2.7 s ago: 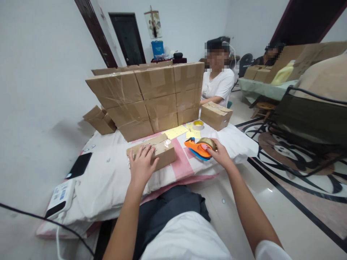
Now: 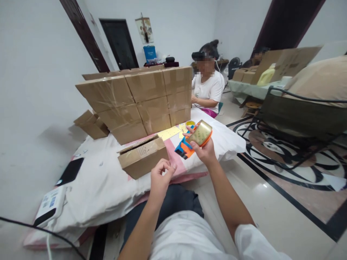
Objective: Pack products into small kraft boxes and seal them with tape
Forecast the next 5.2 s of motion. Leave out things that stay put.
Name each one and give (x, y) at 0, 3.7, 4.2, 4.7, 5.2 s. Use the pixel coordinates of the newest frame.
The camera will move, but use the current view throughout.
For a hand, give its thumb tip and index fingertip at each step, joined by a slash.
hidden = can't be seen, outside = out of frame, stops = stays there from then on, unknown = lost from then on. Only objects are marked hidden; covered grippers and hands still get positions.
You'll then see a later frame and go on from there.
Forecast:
orange and blue tape dispenser: (194, 139) (189, 181) (195, 144) (183, 134) (175, 134)
right hand: (190, 143)/(188, 134) (208, 166)/(202, 181) (199, 128)/(196, 137) (184, 143)/(188, 142) (158, 159)/(160, 163)

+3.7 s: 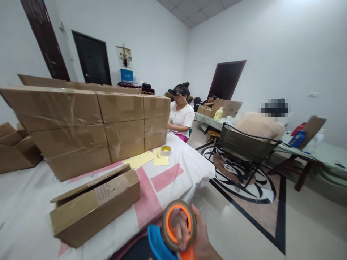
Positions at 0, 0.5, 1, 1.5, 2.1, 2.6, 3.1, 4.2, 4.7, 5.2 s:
small kraft box with printed top: (97, 206) (97, 206) (97, 206) (97, 206) (104, 192) (101, 191) (99, 192) (97, 194) (99, 193) (104, 188)
orange and blue tape dispenser: (172, 233) (174, 175) (161, 162) (152, 163) stops
strip of clear tape: hidden hidden hidden (123, 209) (106, 170) (98, 180) (98, 183) (99, 185) (99, 186) (102, 182)
right hand: (191, 203)/(186, 226) (177, 156)/(174, 165) (162, 173)/(166, 172) (127, 203)/(130, 210) (108, 170)/(114, 169) (97, 185)/(101, 177) (100, 189)/(101, 179) (101, 188)/(99, 179) (97, 181)/(101, 178) (100, 178)/(103, 178)

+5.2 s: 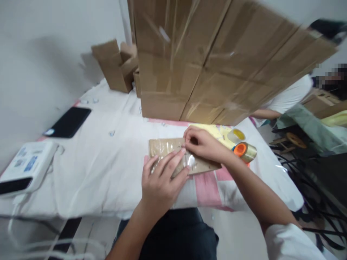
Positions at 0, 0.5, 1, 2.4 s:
small kraft box with printed top: (182, 157) (182, 165) (184, 169) (181, 166)
left hand: (186, 176)/(187, 172) (184, 179)/(188, 170) (184, 179)/(188, 169) (181, 172)/(181, 157)
right hand: (184, 146)/(187, 148) (181, 149)/(189, 142) (181, 148)/(188, 142) (192, 137)/(193, 136)

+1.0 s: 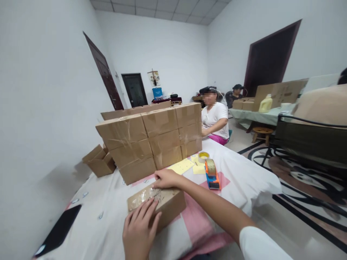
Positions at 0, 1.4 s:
right hand: (152, 189)/(157, 181) (158, 176)/(159, 175)

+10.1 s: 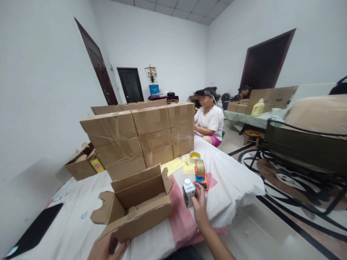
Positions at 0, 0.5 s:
right hand: (192, 196)/(195, 184) (183, 198)/(192, 183)

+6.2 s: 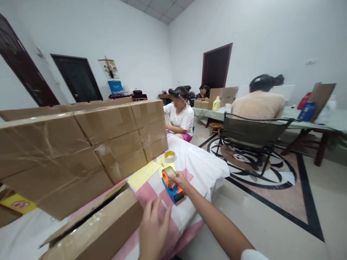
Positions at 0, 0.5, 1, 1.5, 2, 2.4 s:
orange and blue tape dispenser: (172, 185) (173, 179) (175, 178) (176, 176) stops
left hand: (164, 210)/(162, 202) (176, 182)/(176, 186) (179, 195)/(185, 205) (183, 195)/(182, 193) (182, 198)/(182, 194) (180, 201)/(181, 195)

